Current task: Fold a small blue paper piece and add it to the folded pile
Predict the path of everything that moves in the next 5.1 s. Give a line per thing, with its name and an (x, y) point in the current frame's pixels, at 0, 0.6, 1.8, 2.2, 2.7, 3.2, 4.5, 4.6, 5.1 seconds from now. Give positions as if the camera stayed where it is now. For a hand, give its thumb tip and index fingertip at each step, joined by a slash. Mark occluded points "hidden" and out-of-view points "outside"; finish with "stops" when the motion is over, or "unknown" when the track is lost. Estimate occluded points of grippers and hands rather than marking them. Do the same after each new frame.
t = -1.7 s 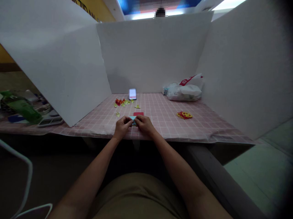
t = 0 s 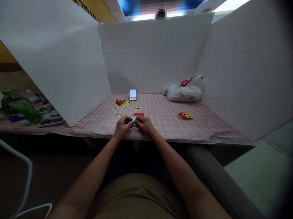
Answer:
left hand: (134, 122)/(132, 122) (132, 119)/(130, 121) (133, 121)/(132, 123) (135, 123)/(133, 126) (133, 121)/(131, 124) (134, 121)/(130, 124) (134, 121)/(132, 125) (135, 123)/(132, 126) (136, 125)/(133, 128)

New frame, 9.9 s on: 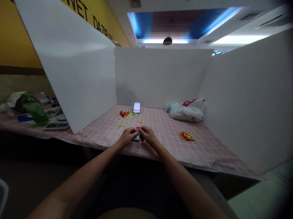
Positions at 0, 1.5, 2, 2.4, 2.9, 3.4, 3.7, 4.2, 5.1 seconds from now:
small folded blue paper piece: (138, 133) (139, 120) stops
left hand: (139, 132)/(138, 134) (139, 120)/(138, 122) (140, 120)/(139, 122) (141, 118)/(139, 121) (139, 118)/(138, 120) (140, 119)/(138, 122) (140, 119)/(139, 122) (139, 121)/(138, 123) (139, 122)/(139, 123)
right hand: (138, 129)/(139, 133) (140, 119)/(141, 122) (139, 121)/(141, 122) (141, 120)/(141, 122) (139, 120)/(141, 121) (140, 120)/(141, 122) (140, 121)/(143, 122) (139, 119)/(140, 121) (139, 122)/(141, 123)

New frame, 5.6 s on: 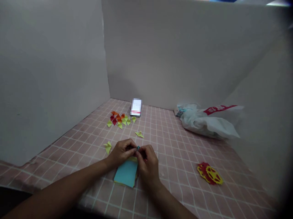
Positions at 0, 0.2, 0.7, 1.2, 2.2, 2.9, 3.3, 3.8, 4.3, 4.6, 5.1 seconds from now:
left hand: (136, 150)/(136, 151) (137, 149)/(136, 150) (135, 148)/(134, 148) (135, 148)/(135, 149) (135, 148)/(135, 150) (135, 147)/(134, 148) (135, 148)/(135, 150) (135, 148)/(135, 149) (134, 147)/(133, 147) (136, 148)/(135, 149) (137, 148)/(133, 145)
right hand: (139, 152)/(138, 154) (140, 149)/(139, 154) (135, 149)/(137, 150) (137, 151)/(137, 153) (138, 150)/(139, 154) (138, 149)/(138, 153) (137, 151)/(138, 151) (139, 149)/(142, 151) (141, 148)/(145, 155) (140, 150)/(144, 153) (135, 154)/(141, 161)

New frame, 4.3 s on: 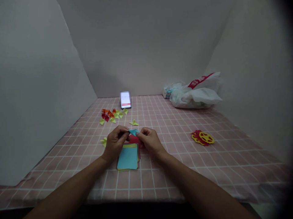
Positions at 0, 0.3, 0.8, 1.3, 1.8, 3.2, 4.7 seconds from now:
small folded blue paper piece: (133, 132) (135, 133) (132, 135) (131, 137) (133, 142) (131, 134) (135, 137)
left hand: (129, 133)/(128, 134) (130, 134)/(130, 136) (131, 133)/(128, 133) (131, 133)/(130, 134) (132, 136)/(132, 136) (127, 131)/(125, 132) (138, 142)/(134, 134)
right hand: (136, 133)/(141, 137) (136, 135)/(140, 136) (132, 140)/(138, 144) (130, 140)/(137, 145) (131, 136)/(136, 139) (128, 138)/(132, 136) (137, 131)/(138, 133)

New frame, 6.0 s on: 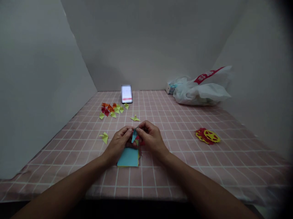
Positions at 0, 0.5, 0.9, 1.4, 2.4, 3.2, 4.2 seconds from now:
small folded blue paper piece: (134, 136) (133, 136) (133, 137) (132, 137) (132, 136) (132, 139) (132, 142)

